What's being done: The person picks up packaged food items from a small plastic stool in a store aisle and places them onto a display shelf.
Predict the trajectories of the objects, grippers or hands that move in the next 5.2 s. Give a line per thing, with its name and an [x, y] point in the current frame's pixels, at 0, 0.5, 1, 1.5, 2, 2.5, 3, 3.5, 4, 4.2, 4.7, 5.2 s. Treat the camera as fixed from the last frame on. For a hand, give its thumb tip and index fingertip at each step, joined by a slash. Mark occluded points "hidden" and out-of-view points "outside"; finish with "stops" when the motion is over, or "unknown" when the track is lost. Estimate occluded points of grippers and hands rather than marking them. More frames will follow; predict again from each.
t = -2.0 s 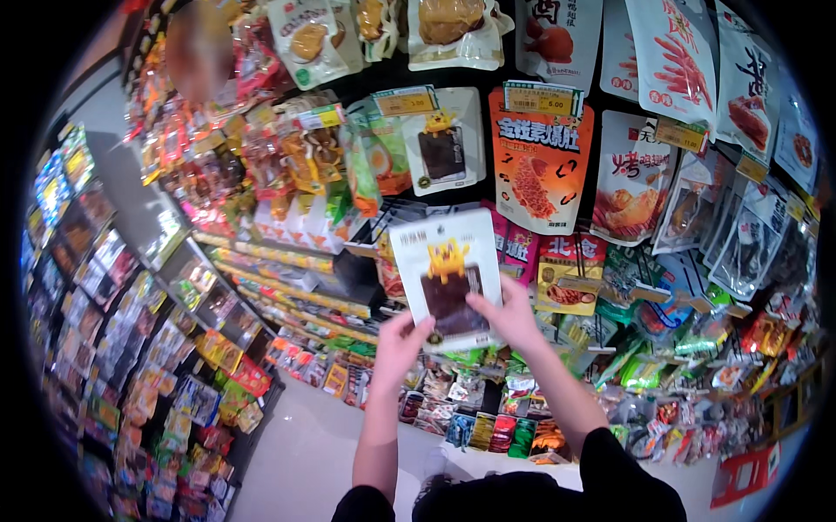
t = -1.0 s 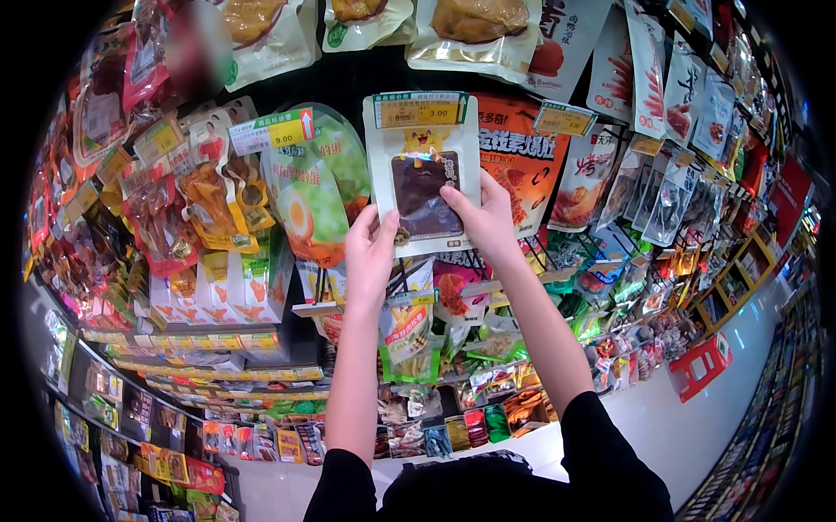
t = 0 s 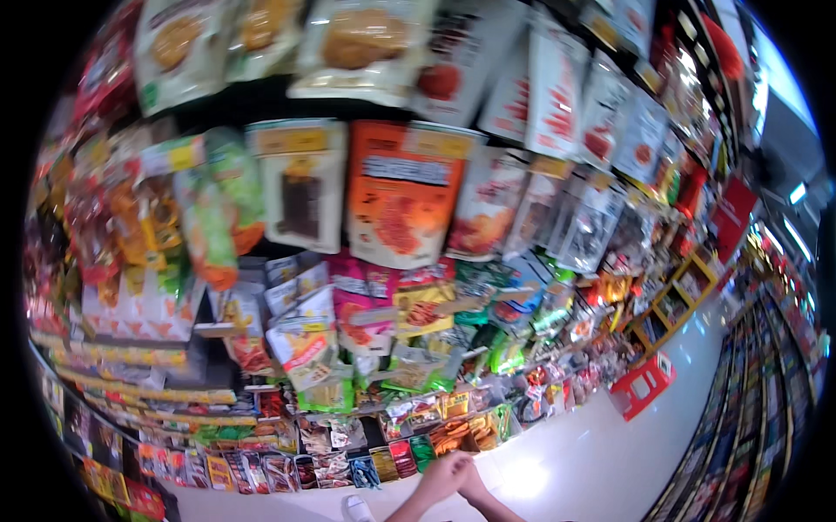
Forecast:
left hand: [469, 464]/[470, 457] [598, 471]/[601, 468] [653, 458]/[664, 456] [676, 405]/[688, 401] [699, 388]/[704, 392] [708, 388]/[711, 385] [713, 373]/[718, 371] [713, 352]/[717, 354] [696, 348]/[694, 351] [679, 359]/[676, 360] [655, 367]/[647, 365] [660, 370]/[656, 371]
right hand: [444, 467]/[443, 457] [564, 481]/[559, 474] [618, 453]/[615, 450] [646, 408]/[645, 405] [677, 386]/[677, 380] [708, 382]/[706, 372] [706, 371]/[704, 367] [699, 356]/[696, 354] [678, 358]/[674, 358] [669, 366]/[664, 368] [661, 370]/[659, 374] [657, 371]/[655, 373]

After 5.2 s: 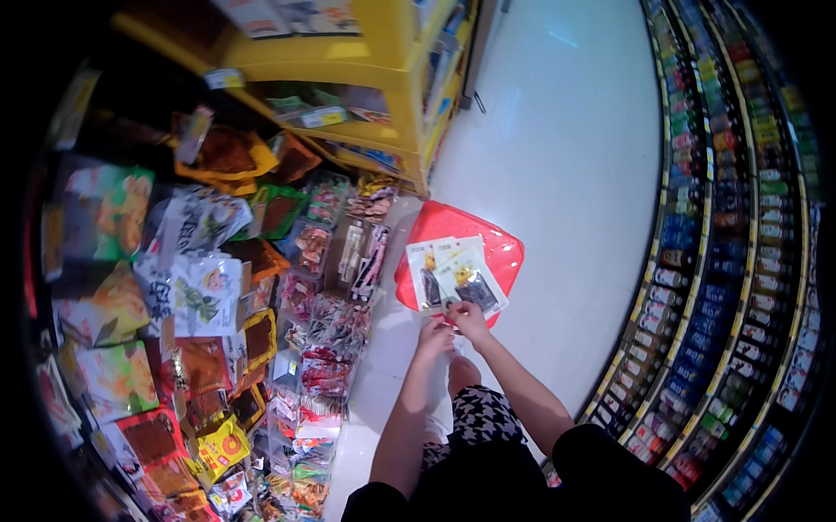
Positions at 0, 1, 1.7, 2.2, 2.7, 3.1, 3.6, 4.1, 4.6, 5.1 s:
white snack packet with yellow cartoon cat: [470, 283] [457, 336] [327, 521] outside outside outside outside outside outside outside
left hand: [452, 324]/[447, 314] [445, 355]/[441, 352] outside/[342, 521] outside outside outside outside outside outside outside
right hand: [452, 308]/[454, 303] [472, 349]/[470, 344] [345, 512]/[342, 508] outside outside outside outside outside outside outside

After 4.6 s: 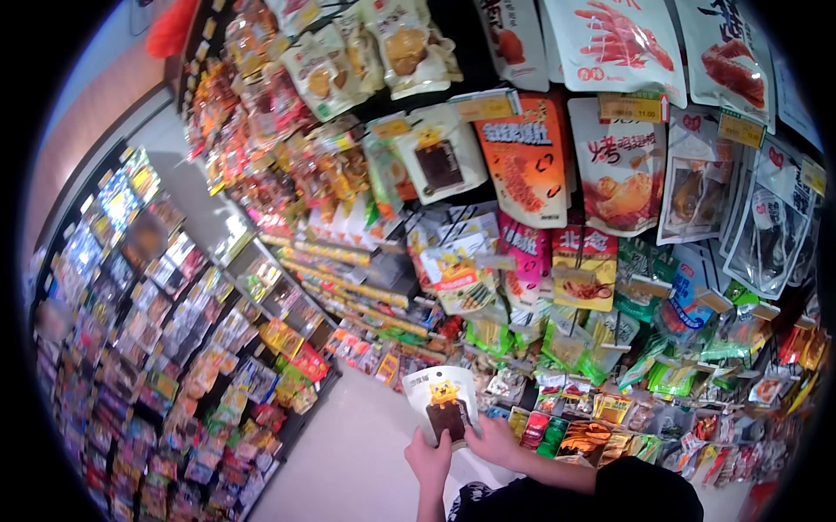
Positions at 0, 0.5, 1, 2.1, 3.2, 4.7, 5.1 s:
white snack packet with yellow cartoon cat: [444, 408] [457, 248] [451, 169] [460, 166] [448, 149] hidden hidden
left hand: [445, 433]/[432, 433] [438, 275]/[438, 263] [424, 195]/[426, 184] [420, 182]/[405, 153] [514, 466]/[519, 466] unknown
right hand: [466, 431]/[470, 424] [464, 266]/[471, 254] [445, 184]/[452, 179] [449, 176]/[460, 165] [496, 433]/[507, 424] unknown

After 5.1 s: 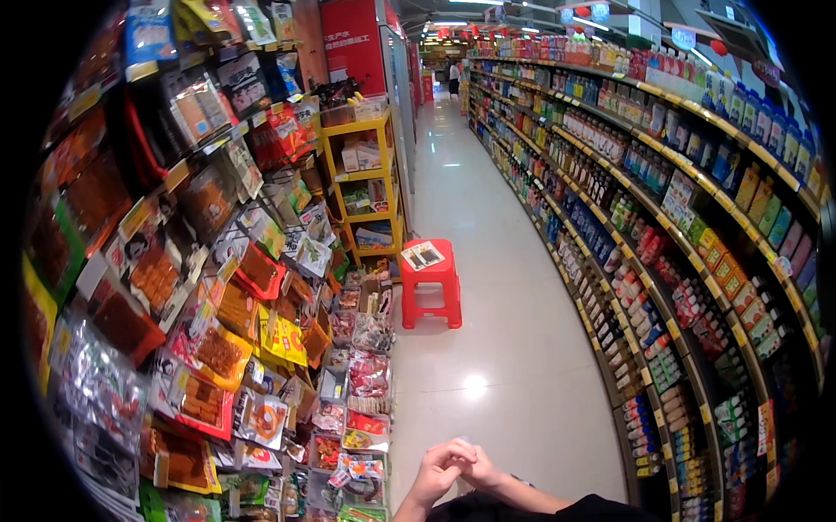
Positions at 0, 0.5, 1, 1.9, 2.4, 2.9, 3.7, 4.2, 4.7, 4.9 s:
white snack packet with yellow cartoon cat: [427, 254] [427, 254] [427, 254] [427, 254] [427, 254] [427, 254] [428, 265] [429, 264] [393, 288] [391, 303]
left hand: [470, 466]/[473, 463] [492, 340]/[499, 335] [463, 279]/[465, 275] [404, 231]/[415, 241] [391, 213]/[402, 218] [427, 210]/[424, 212] [415, 274]/[417, 280] [418, 271]/[422, 272] [394, 295]/[402, 296] [392, 311]/[404, 312]
right hand: [455, 464]/[440, 451] [460, 363]/[452, 366] [448, 277]/[437, 268] [397, 231]/[384, 232] [394, 214]/[382, 220] [418, 208]/[414, 208] [441, 264]/[444, 266] [439, 268]/[438, 270] [406, 278]/[403, 281] [402, 285]/[399, 283]

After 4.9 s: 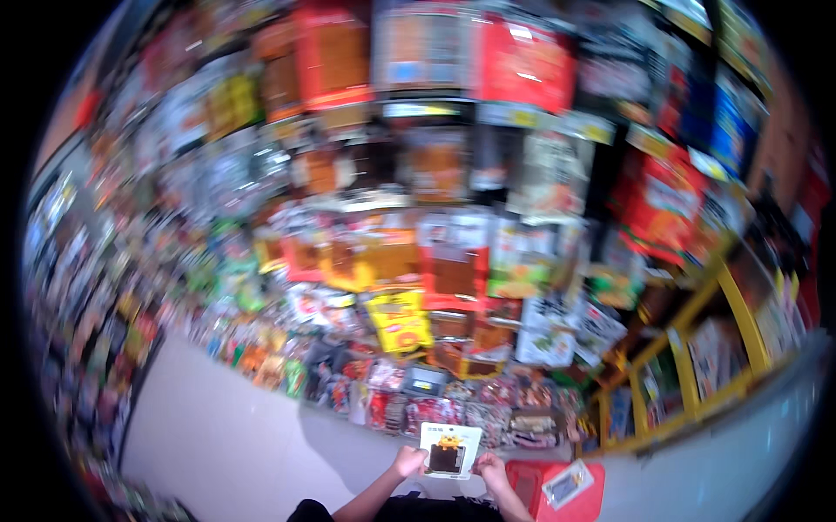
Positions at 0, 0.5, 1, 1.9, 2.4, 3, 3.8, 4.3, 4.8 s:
white snack packet with yellow cartoon cat: [448, 452] [354, 460] [256, 446] [182, 399] [140, 371] [129, 321] [140, 215] [141, 201] [145, 197]
left hand: [424, 451]/[424, 465] [330, 472]/[341, 485] [247, 459]/[257, 466] [180, 415]/[187, 416] [139, 381]/[145, 382] [128, 334]/[125, 332] [139, 224]/[139, 216] [141, 209]/[142, 199] [146, 205]/[148, 195]
right hand: [477, 468]/[479, 464] [385, 453]/[380, 456] [273, 425]/[277, 435] [200, 383]/[197, 385] [151, 362]/[154, 364] [140, 321]/[143, 321] [151, 216]/[153, 214] [150, 202]/[153, 199] [153, 198]/[156, 196]

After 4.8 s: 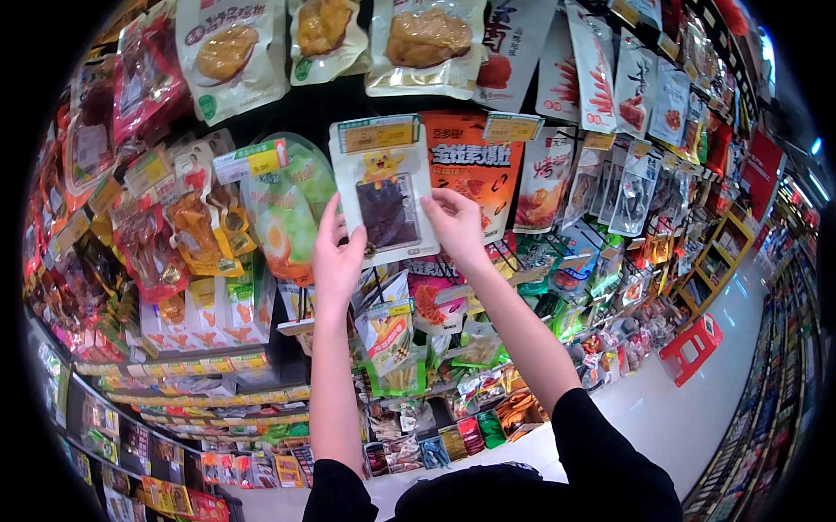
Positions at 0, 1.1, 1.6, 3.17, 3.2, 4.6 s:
white snack packet with yellow cartoon cat: [385, 196] [407, 180] hidden hidden hidden hidden
left hand: [362, 228]/[341, 197] [593, 455]/[590, 451] [676, 462]/[677, 461] [741, 337]/[739, 341] [742, 337]/[739, 341] [743, 293]/[745, 297]
right hand: [424, 200]/[423, 195] [568, 461]/[564, 454] [654, 465]/[652, 457] [740, 344]/[744, 327] [740, 344]/[744, 327] [741, 296]/[742, 286]

